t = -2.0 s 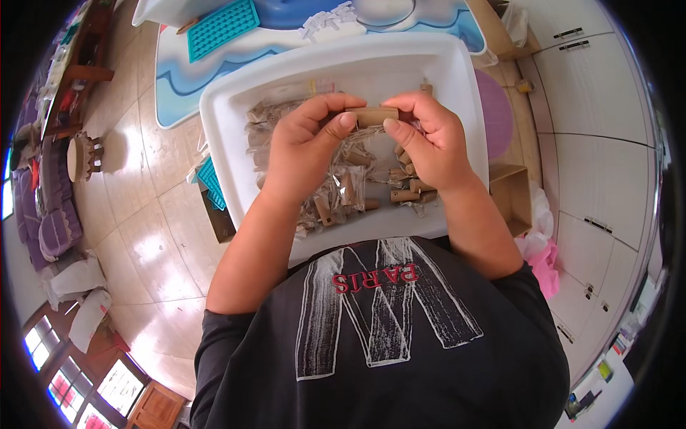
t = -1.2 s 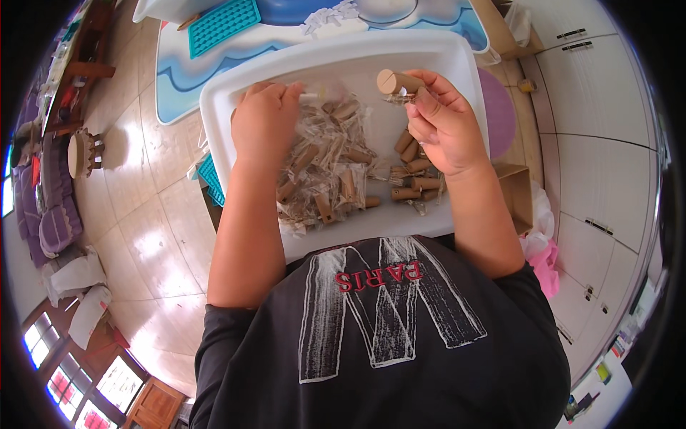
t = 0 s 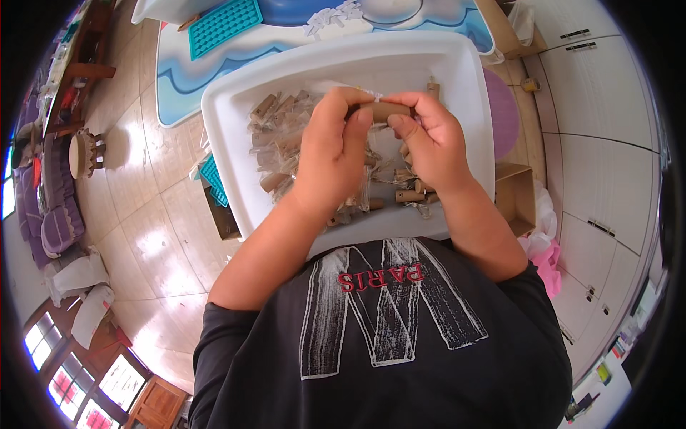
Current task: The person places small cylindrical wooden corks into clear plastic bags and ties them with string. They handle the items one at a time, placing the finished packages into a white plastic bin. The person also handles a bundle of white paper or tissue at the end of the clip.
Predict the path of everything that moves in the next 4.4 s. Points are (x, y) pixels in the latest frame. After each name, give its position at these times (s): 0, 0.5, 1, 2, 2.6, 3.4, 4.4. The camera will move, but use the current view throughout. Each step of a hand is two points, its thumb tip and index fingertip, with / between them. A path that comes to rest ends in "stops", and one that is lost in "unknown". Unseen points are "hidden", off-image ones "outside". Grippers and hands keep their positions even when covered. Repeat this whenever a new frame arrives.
wooden cork with string: (384, 112) (403, 78) (403, 78) (399, 82) (376, 107) (365, 127) (349, 150)
small clear plastic bag: hidden hidden hidden (325, 111) (332, 121) (352, 158) (355, 158)
bundle of clear bags with yellow rubber band: (343, 88) (343, 88) (351, 109) (340, 86) stops
left hand: (364, 111)/(365, 101) (302, 90)/(310, 78) (332, 108)/(335, 98) (302, 105)/(297, 90) (339, 107)/(326, 86) (359, 129)/(363, 124) (360, 122)/(358, 105)
right hand: (388, 118)/(385, 100) (421, 84)/(411, 74) (420, 84)/(410, 74) (408, 92)/(403, 76) (386, 120)/(383, 99) (385, 126)/(382, 113) (375, 137)/(377, 129)

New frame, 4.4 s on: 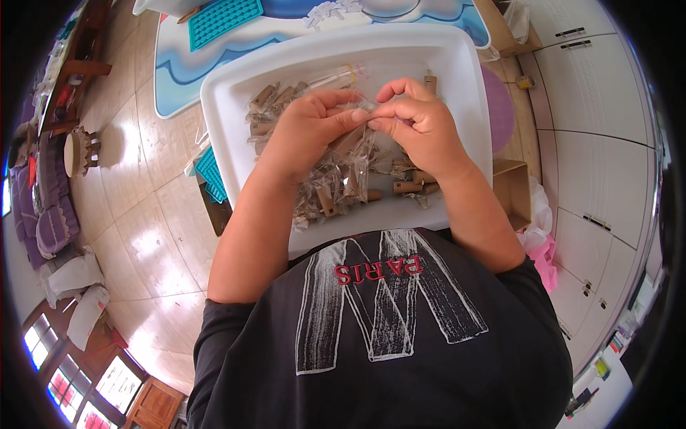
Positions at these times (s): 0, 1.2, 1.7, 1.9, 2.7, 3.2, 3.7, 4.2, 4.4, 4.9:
wooden cork with string: (348, 139) (361, 123) (364, 126) (365, 124) hidden hidden hidden hidden hidden hidden
wooden cork with string: hidden hidden hidden hidden hidden hidden (404, 96) (350, 79) (355, 84) (350, 103)
small clear plastic bag: (354, 148) (367, 121) (368, 128) (369, 128) hidden hidden hidden hidden hidden hidden
left hand: (359, 111)/(356, 96) (353, 98)/(358, 96) (345, 97)/(352, 93) (341, 98)/(352, 99) (303, 89)/(304, 70) (421, 160)/(414, 149) (390, 102)/(396, 110) (346, 91)/(359, 89) (341, 93)/(358, 80) (349, 95)/(352, 93)
right hand: (374, 127)/(376, 118) (426, 73)/(418, 79) (392, 100)/(389, 100) (395, 98)/(392, 103) (446, 68)/(428, 74) (510, 69)/(486, 64) (471, 63)/(449, 65) (387, 98)/(378, 115) (386, 106)/(382, 116) (425, 100)/(417, 92)

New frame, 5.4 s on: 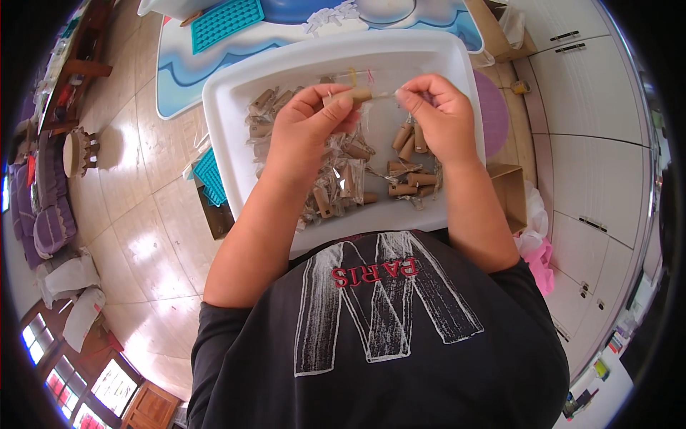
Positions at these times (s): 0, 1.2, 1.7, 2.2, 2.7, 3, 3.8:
wooden cork with string: (348, 98) (369, 105) (410, 65) (410, 67) (403, 69) (399, 72) (372, 89)
bundle of clear bags with yellow rubber band: (347, 78) (347, 78) (335, 94) (322, 111) (325, 111) (308, 121) (306, 113)
left hand: (349, 99)/(354, 93) (333, 89)/(338, 96) (346, 88)/(352, 81) (294, 115)/(303, 100) (292, 125)/(289, 117) (270, 141)/(273, 119) (297, 129)/(292, 134)
right hand: (398, 94)/(402, 92) (376, 111)/(381, 102) (425, 74)/(419, 73) (424, 75)/(417, 75) (416, 79)/(411, 77) (410, 81)/(406, 77) (382, 104)/(381, 85)

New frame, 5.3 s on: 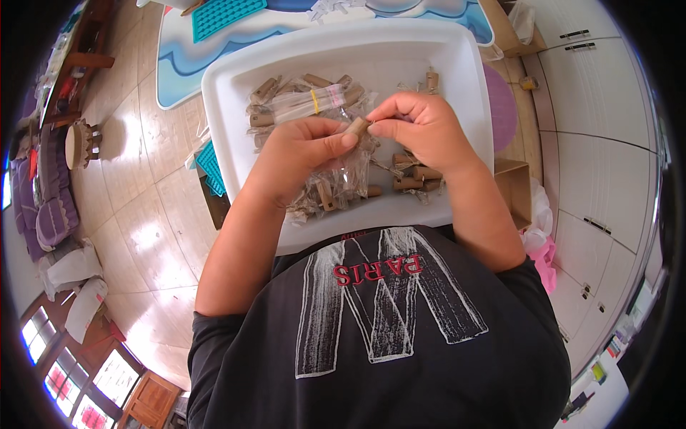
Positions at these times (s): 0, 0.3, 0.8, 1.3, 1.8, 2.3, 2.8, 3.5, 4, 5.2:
wooden cork with string: (355, 130) (340, 145) (353, 142) (365, 152) (364, 153) (348, 137) (343, 141) (348, 135) (347, 135) (350, 145)
small clear plastic bag: (346, 159) (346, 150) (358, 139) (366, 156) (365, 157) (353, 137) (350, 141) (352, 134) (352, 135) (353, 143)
left hand: (354, 136)/(353, 136) (344, 117)/(353, 119) (344, 116)/(357, 113) (364, 126)/(370, 117) (363, 128)/(371, 120) (336, 112)/(339, 108) (328, 112)/(335, 100) (335, 113)/(334, 96) (332, 112)/(334, 99) (329, 122)/(341, 121)
right hand: (372, 132)/(368, 120) (369, 121)/(367, 116) (386, 97)/(383, 94) (369, 111)/(375, 107) (372, 109)/(377, 106) (396, 88)/(387, 97) (374, 110)/(370, 110) (374, 112)/(374, 109) (370, 117)/(368, 114) (368, 111)/(364, 114)

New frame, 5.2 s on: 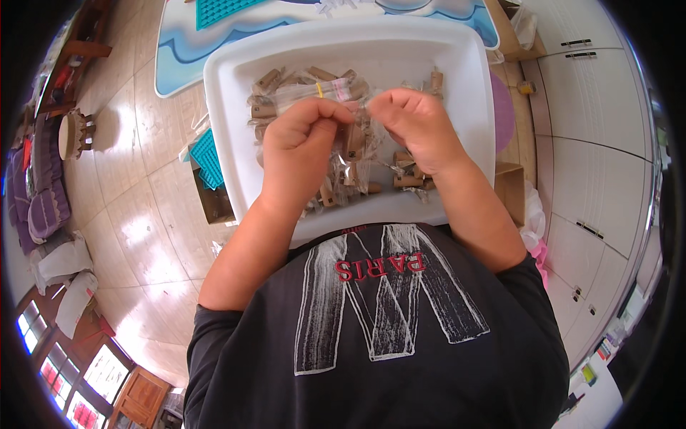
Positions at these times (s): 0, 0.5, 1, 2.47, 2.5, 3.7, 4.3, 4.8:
wooden cork with string: hidden hidden hidden (425, 154) (428, 147) (381, 130) (397, 126) (394, 131)
small clear plastic bag: (359, 137) (346, 132) stops
bundle of clear bags with yellow rubber band: (313, 92) (313, 92) (313, 92) (313, 92) (313, 92) (313, 92) (313, 92) (284, 97)
left hand: (335, 115)/(347, 114) (293, 128)/(287, 110) (334, 164)/(332, 157) (414, 166)/(415, 150) (417, 160)/(416, 145) (367, 138)/(372, 120) (289, 93)/(268, 91) (255, 118)/(257, 106)
right hand: (375, 106)/(370, 109) (394, 133)/(395, 123) (372, 158)/(379, 157) (428, 202)/(433, 198) (427, 202)/(433, 198) (441, 131)/(429, 117) (408, 138)/(406, 115) (404, 144)/(404, 119)

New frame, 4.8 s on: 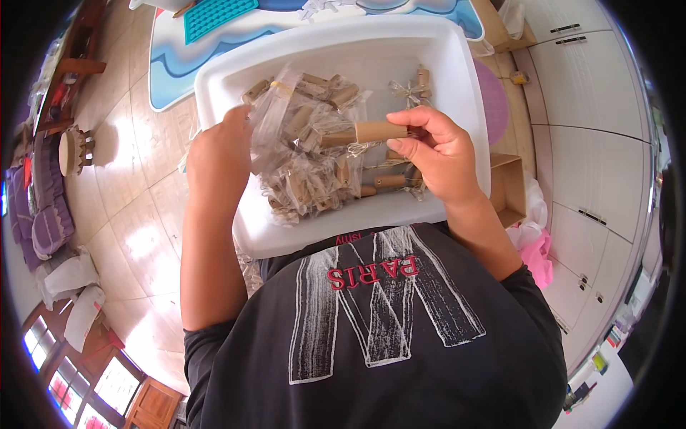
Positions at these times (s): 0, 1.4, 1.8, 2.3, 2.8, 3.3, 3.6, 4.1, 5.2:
wooden cork with string: (382, 131) (369, 129) (362, 147) (359, 150) (355, 160) (331, 163) (341, 157) (347, 164) (347, 159)
small clear plastic bag: (260, 145) (318, 175) (329, 171) (342, 176) (348, 178) (348, 154) (346, 161) (354, 161) (356, 155)
left hand: (247, 127)/(248, 116) (317, 163)/(312, 154) (344, 171)/(337, 147) (344, 158)/(350, 153) (355, 162)/(359, 153) (342, 139)/(346, 128) (336, 132)/(346, 128) (340, 129)/(355, 127) (336, 128)/(343, 124)
right hand: (393, 143)/(391, 118) (386, 137)/(387, 115) (383, 147)/(377, 127) (380, 141)/(377, 121) (369, 148)/(371, 137) (373, 144)/(370, 120) (375, 142)/(370, 135) (375, 128)/(373, 116) (376, 148)/(386, 124)

